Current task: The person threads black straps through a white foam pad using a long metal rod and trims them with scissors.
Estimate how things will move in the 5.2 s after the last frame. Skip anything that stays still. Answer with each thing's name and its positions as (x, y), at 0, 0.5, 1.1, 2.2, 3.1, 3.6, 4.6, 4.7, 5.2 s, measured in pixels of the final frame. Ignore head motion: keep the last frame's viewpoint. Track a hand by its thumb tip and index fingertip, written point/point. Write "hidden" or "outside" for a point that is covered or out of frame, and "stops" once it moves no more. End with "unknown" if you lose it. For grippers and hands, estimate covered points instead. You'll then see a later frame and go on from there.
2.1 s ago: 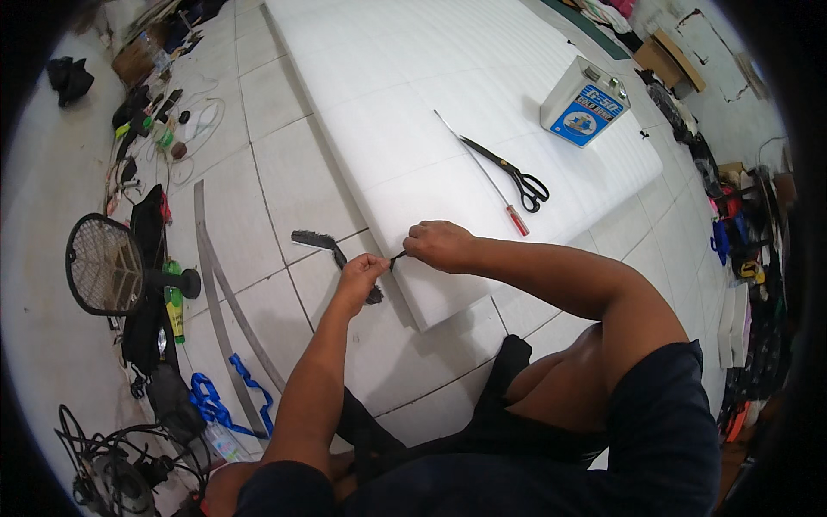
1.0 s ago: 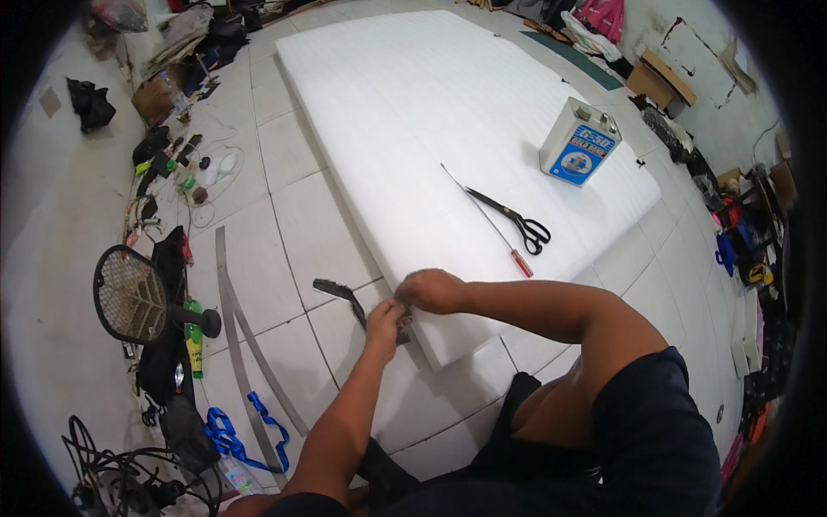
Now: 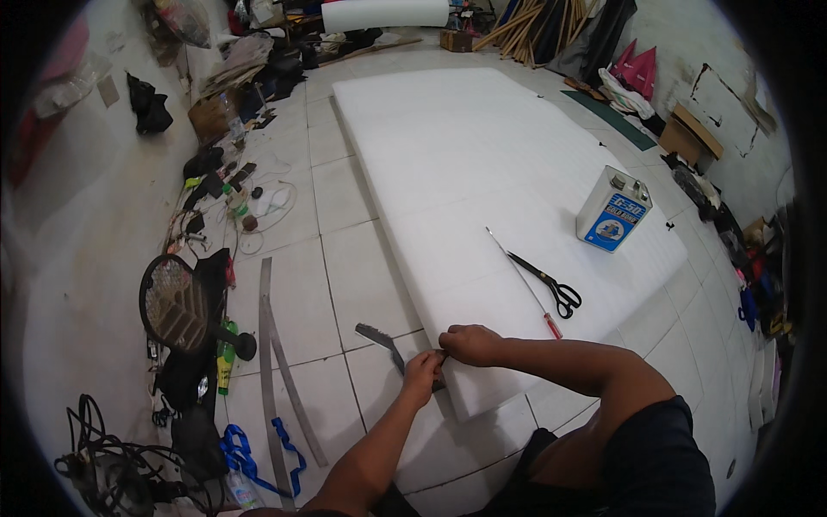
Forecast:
large black scissors: (547, 280) (547, 280) (548, 280) (490, 345) (552, 259) (560, 260) stops
black strap: (399, 361) (399, 358) (392, 352) (380, 320) (304, 194) (421, 284) (406, 270) (402, 276) (396, 300)
left hand: (441, 354)/(445, 357) (438, 357)/(440, 358) (407, 358)/(395, 364) (382, 315)/(370, 316) (297, 188)/(283, 198) (419, 275)/(412, 283) (402, 268)/(392, 257) (416, 260)/(396, 261) (424, 266)/(410, 279)
right hand: (449, 352)/(448, 346) (458, 351)/(456, 348) (571, 316)/(573, 301) (519, 367)/(524, 343) (557, 292)/(565, 286) (531, 295)/(526, 273) (430, 257)/(434, 259) stops

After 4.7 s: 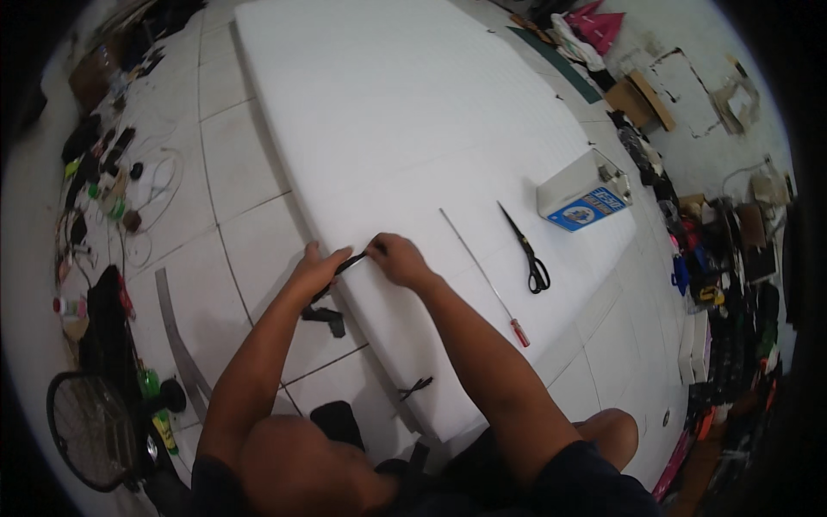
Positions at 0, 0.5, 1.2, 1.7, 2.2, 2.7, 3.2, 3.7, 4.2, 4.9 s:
long metal rod with red handle: (486, 277) (486, 277) (486, 277) (486, 277) (486, 277) (486, 277) (460, 280) (452, 283) (433, 249) (381, 235)
black strap: (333, 275) (331, 308) (331, 313) (325, 289) (336, 294) (341, 293) (335, 294) (342, 293) (336, 296) (351, 286)
left hand: (351, 256)/(320, 249) (361, 262)/(341, 269) (355, 260)/(333, 265) (349, 247)/(342, 262) (362, 265)/(336, 260) (362, 263)/(331, 259) (357, 265)/(327, 260) (361, 262)/(331, 259) (358, 262)/(335, 262) (358, 251)/(349, 256)
right hand: (370, 251)/(374, 251) (370, 256)/(376, 253) (367, 258)/(373, 257) (373, 261)/(376, 257) (371, 258)/(375, 257) (474, 305)/(490, 283) (524, 310)/(512, 289) (524, 309)/(509, 290) (499, 247)/(477, 238) (408, 215)/(409, 217)

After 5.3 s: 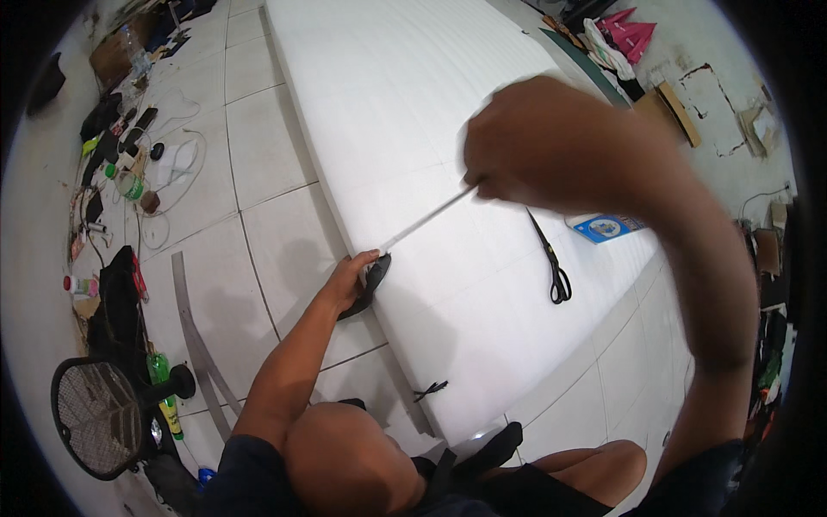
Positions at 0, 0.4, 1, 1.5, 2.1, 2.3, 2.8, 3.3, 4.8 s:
long metal rod with red handle: (446, 206) (485, 184) (473, 219) stops
black strap: (370, 284) (364, 291) (365, 279) (365, 274) (352, 267) (355, 264) (354, 264) (340, 268) (358, 267)
left hand: (370, 250)/(378, 256) (358, 240)/(368, 258) (348, 287)/(334, 294) (346, 268)/(334, 270) (355, 264)/(354, 266) (346, 268)/(346, 268) (345, 276)/(353, 271) (343, 273)/(340, 266) (345, 264)/(344, 271)
right hand: (479, 174)/(487, 168) (525, 242)/(531, 233) (419, 301)/(418, 286) (344, 309)/(344, 306) (359, 302)/(358, 298) (366, 299)/(356, 288) (364, 287)/(357, 277) (347, 255)/(353, 251) (371, 276)/(376, 276)

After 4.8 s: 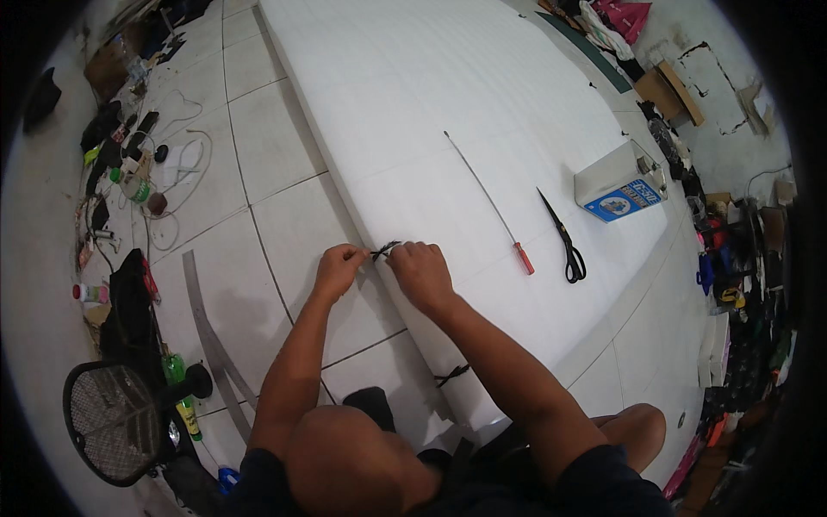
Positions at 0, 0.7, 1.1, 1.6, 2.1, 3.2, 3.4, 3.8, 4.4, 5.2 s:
large black scissors: (565, 235) (565, 235) (565, 235) (565, 235) (565, 235) (557, 247) (575, 258) (657, 249) (688, 322) hidden
left hand: (366, 250)/(365, 257) (377, 255)/(381, 253) (376, 256)/(377, 258) (375, 250)/(379, 251) (367, 257)/(362, 251) (326, 514)/(314, 509) outside outside (700, 450)/(701, 438) unknown
right hand: (394, 261)/(399, 261) (385, 250)/(380, 246) (383, 259)/(383, 252) (390, 251)/(386, 241) (414, 258)/(410, 244) (567, 287)/(569, 277) (585, 286)/(580, 291) (685, 297)/(686, 293) (718, 298)/(703, 305) unknown

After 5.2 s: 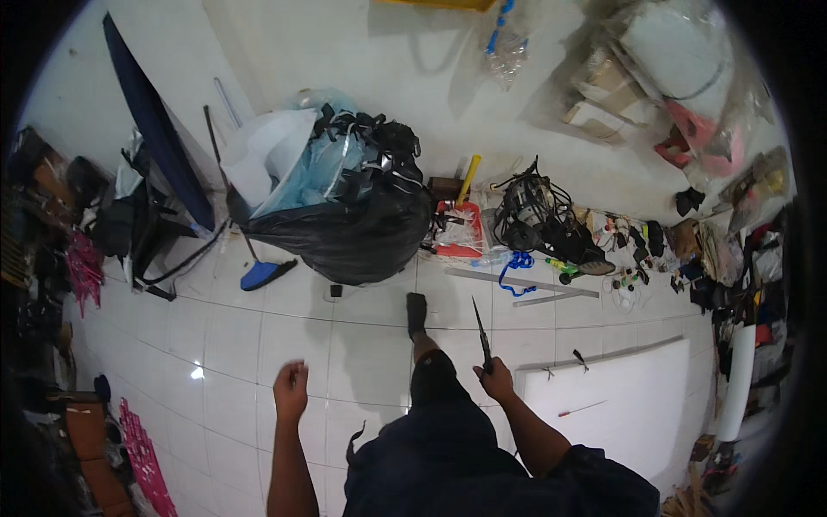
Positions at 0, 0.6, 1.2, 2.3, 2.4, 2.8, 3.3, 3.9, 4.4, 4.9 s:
large black scissors: (483, 339) (494, 253) (497, 133) (381, 78) (355, 71) (327, 156) (396, 178) (415, 160) (431, 164) (437, 157)
large black garbage bag: (342, 235) (342, 235) (342, 235) (342, 235) (342, 235) (342, 235) (363, 286) (372, 277) (360, 270) (358, 264)
crumpled light blue plastic: (317, 165) (317, 165) (317, 165) (307, 158) (303, 154) (293, 155) (307, 137) (307, 137) (307, 137) (297, 144)
curled white foam sheet: (267, 153) (267, 153) (267, 153) (235, 169) (234, 168) (225, 170) (243, 151) (243, 151) (243, 151) (233, 153)
black strap scrap with white strips: hidden hidden (460, 182) (369, 139) (332, 130) (311, 193) hidden hidden hidden hidden
left hand: (304, 369)/(303, 364) (397, 203)/(388, 190) (422, 204)/(417, 208) (297, 191)/(290, 192) (292, 182)/(287, 189) (285, 195)/(282, 197) (324, 200)/(322, 199) (364, 189)/(362, 195) (339, 213)/(333, 209) (303, 206)/(302, 199)
right hand: (475, 369)/(488, 370) (424, 194)/(434, 188) (478, 192)/(495, 183) (373, 143)/(385, 133) (338, 137)/(352, 126) (327, 199)/(341, 196) (389, 215)/(407, 211) (407, 201)/(417, 204) (422, 202)/(432, 203) (423, 200)/(433, 200)

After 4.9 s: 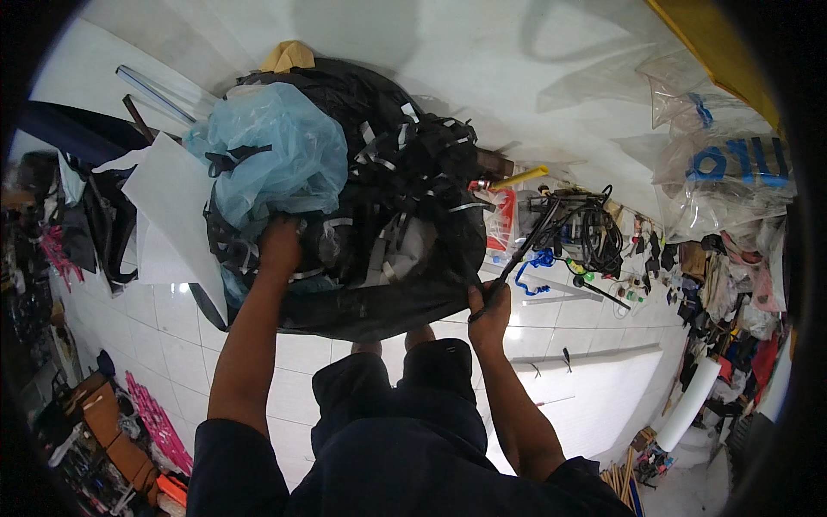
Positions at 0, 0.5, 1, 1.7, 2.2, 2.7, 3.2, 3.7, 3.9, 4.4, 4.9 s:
large black scissors: (513, 262) (493, 261) (523, 258) (517, 262) (508, 251) (478, 259) (359, 242) (389, 215) (402, 305) (357, 198) (378, 150)
large black garbage bag: (368, 291) (408, 286) (411, 273) (385, 263) (376, 271) (376, 290) (370, 310) (373, 316) (373, 314) (374, 305) (366, 298)
crumpled light blue plastic: (275, 158) (293, 154) (293, 154) (249, 209) (238, 218) (268, 197) (282, 201) (327, 215) (327, 215) (321, 155) (313, 141)
curled white foam sheet: (174, 217) (187, 214) (187, 214) (161, 231) (153, 240) (173, 212) (193, 211) (249, 182) (249, 182) (234, 142) (233, 100)
tangle of black and white strap offcuts: (416, 158) (430, 157) (387, 212) (334, 249) (334, 249) (334, 249) hidden hidden hidden hidden hidden
left hand: (296, 240)/(293, 224) (451, 183)/(452, 141) (386, 261)/(391, 239) (307, 253)/(291, 228) (290, 253)/(278, 233) (304, 301)/(272, 296) (282, 356)/(253, 333) (283, 366)/(254, 342) (286, 366)/(257, 344) (285, 354)/(256, 336) (278, 354)/(248, 341)
right hand: (472, 290)/(484, 289) (453, 301)/(468, 302) (485, 294)/(495, 292) (481, 297)/(494, 293) (479, 291)/(493, 284) (458, 295)/(482, 281) (345, 246)/(378, 226) (408, 247)/(445, 219) (419, 340)/(450, 302) (359, 221)/(400, 196) (384, 174)/(429, 155)

